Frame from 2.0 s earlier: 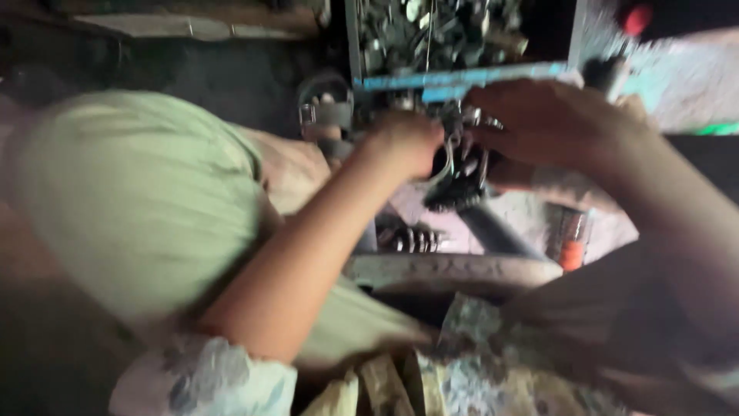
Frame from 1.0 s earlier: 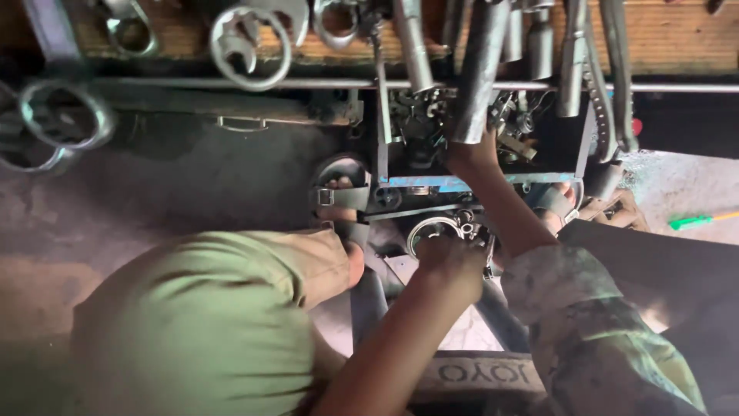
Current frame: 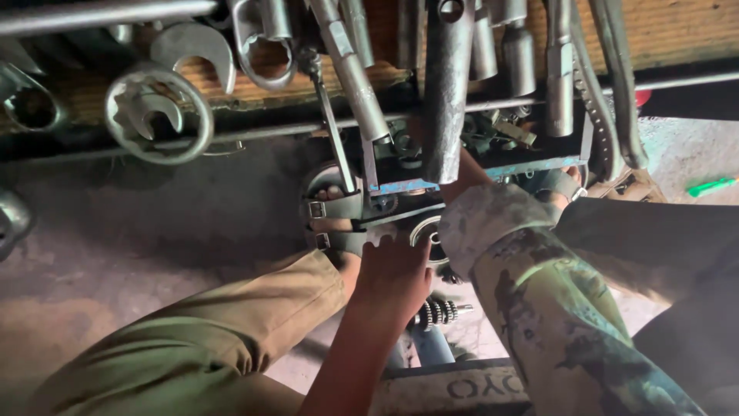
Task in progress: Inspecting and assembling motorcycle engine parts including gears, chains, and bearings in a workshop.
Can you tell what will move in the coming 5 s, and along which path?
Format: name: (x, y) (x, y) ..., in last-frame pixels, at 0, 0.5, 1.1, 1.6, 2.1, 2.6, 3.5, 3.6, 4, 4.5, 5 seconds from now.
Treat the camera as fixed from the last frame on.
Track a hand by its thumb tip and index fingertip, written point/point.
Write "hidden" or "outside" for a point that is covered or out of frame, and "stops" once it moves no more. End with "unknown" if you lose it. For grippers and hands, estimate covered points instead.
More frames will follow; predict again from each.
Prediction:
left hand: (428, 270)/(426, 236) (435, 262)/(432, 244) outside outside outside outside outside outside outside outside outside
right hand: (411, 104)/(411, 106) (429, 130)/(441, 131) outside outside outside outside outside outside outside outside outside

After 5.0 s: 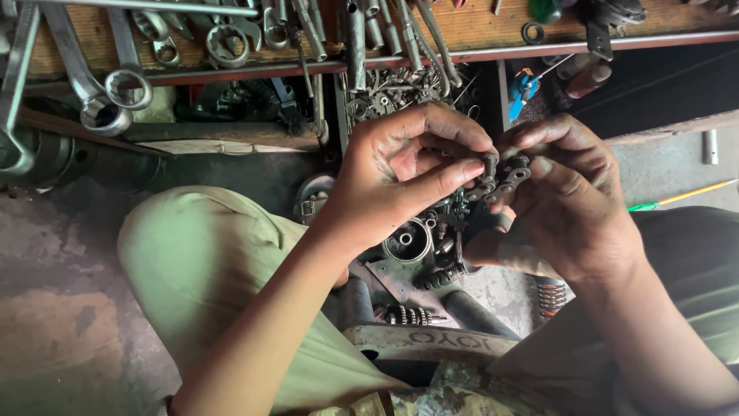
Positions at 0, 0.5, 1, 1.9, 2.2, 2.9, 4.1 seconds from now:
short metal roller chain piece: (497, 179) (473, 188) (469, 190) (492, 207) (493, 200) (507, 178) (471, 171)
left hand: (471, 173)/(474, 154) (449, 176)/(439, 168) (446, 169)/(417, 156) (450, 199)/(467, 162) (454, 196)/(485, 148) (491, 196)/(494, 173) (464, 180)/(469, 166)
right hand: (539, 165)/(526, 145) (500, 183)/(490, 157) (485, 214)/(488, 180) (501, 229)/(510, 196) (505, 224)/(513, 188) (512, 196)/(533, 166) (484, 188)/(491, 165)

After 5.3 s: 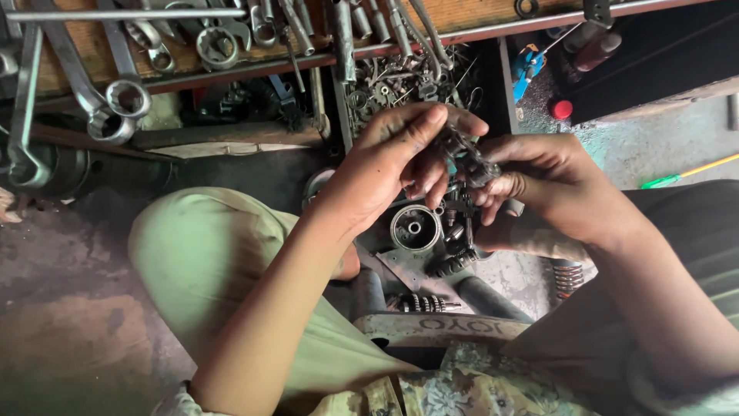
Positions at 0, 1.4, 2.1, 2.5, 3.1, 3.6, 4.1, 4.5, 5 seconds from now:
short metal roller chain piece: (466, 157) (470, 151) (469, 153) (472, 151) (471, 147) (470, 147) (476, 140) (467, 157) (471, 160)
left hand: (434, 110)/(473, 131) (454, 138)/(488, 122) (447, 132)/(484, 137) (448, 133)/(480, 142) (450, 125)/(466, 111) (443, 128)/(460, 112) (460, 145)/(469, 116) (494, 215)/(480, 120) (478, 188)/(486, 139)
right hand: (490, 187)/(476, 173) (487, 163)/(482, 150) (487, 160)/(483, 155) (484, 159)/(484, 152) (478, 172)/(492, 176) (469, 183)/(484, 170) (471, 173)/(494, 160) (477, 201)/(492, 174) (472, 186)/(511, 163)

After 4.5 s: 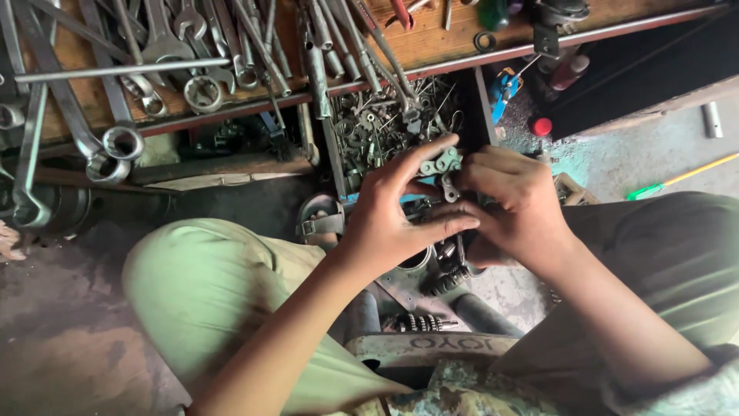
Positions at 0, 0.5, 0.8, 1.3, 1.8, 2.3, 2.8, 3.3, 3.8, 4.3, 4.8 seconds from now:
short metal roller chain piece: (443, 169) (448, 171) (450, 176) (452, 179) (448, 173) (456, 172) (455, 166) (452, 161) (442, 177) (443, 174) (430, 160)
left hand: (472, 224)/(452, 134) (456, 198)/(461, 151) (452, 197)/(440, 152) (456, 195)/(439, 163) (450, 197)/(442, 161) (435, 188)/(448, 160) (441, 178)/(459, 150) (444, 176)/(453, 148) (415, 149)/(429, 157) (417, 144)/(432, 151) (401, 128)/(414, 135)
right hand: (458, 210)/(469, 184) (450, 197)/(486, 173) (465, 195)/(459, 160) (454, 201)/(469, 171) (455, 193)/(465, 158) (470, 191)/(464, 149) (468, 184)/(458, 147) (463, 181)/(454, 154) (466, 198)/(452, 171) (473, 178)/(444, 157) (454, 202)/(439, 176)

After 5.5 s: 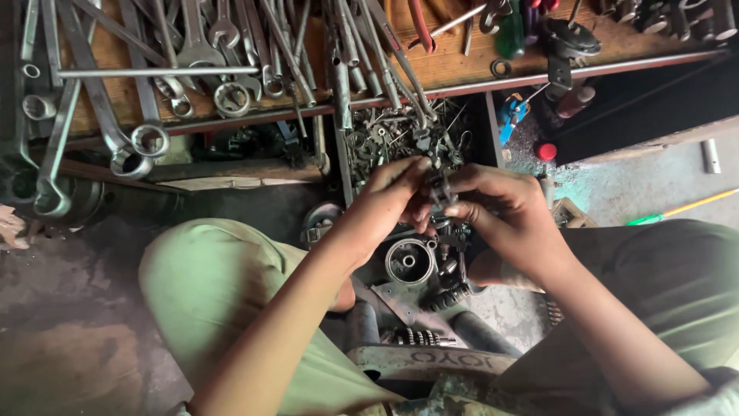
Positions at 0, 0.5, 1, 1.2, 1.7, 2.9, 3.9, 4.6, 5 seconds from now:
short metal roller chain piece: (439, 188) (439, 178) (472, 158) (472, 162) (471, 171) (465, 163) (462, 173) (492, 171) (480, 175)
left hand: (421, 163)/(434, 186) (439, 188)/(444, 203) (454, 184)/(448, 185) (477, 202)/(448, 169) (461, 197)/(449, 172) (466, 194)/(445, 168) (460, 201)/(436, 173) (475, 196)/(475, 147) (460, 186)/(461, 174)
right hand: (448, 213)/(449, 193) (450, 199)/(463, 165) (487, 171)/(473, 145) (482, 180)/(479, 147) (477, 196)/(477, 156) (493, 169)/(491, 152) (484, 185)/(488, 165) (524, 163)/(499, 171) (506, 156)/(488, 170)

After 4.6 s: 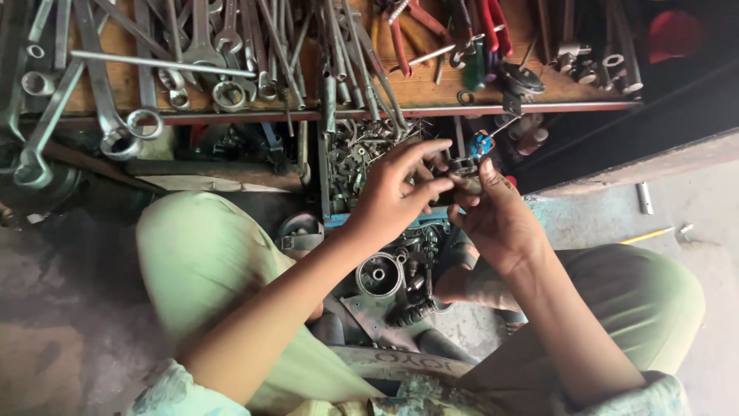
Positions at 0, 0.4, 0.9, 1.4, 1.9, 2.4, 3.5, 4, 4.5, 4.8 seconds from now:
short metal roller chain piece: (464, 168) (454, 171) (429, 168) (415, 171) hidden hidden hidden hidden hidden hidden
left hand: (450, 186)/(450, 145) (437, 178)/(439, 168) (417, 166)/(418, 176) (398, 159)/(394, 172) (375, 197)/(362, 191) (416, 241)/(413, 234) outside (383, 344)/(395, 334) (354, 203)/(345, 188) (403, 183)/(395, 171)
right hand: (491, 164)/(470, 171) (476, 156)/(461, 169) (440, 176)/(431, 152) (430, 166)/(428, 161) (398, 236)/(395, 218) (388, 166)/(396, 150) (325, 185)/(338, 167) (352, 155)/(362, 136) (449, 203)/(445, 184) (400, 228)/(392, 213)

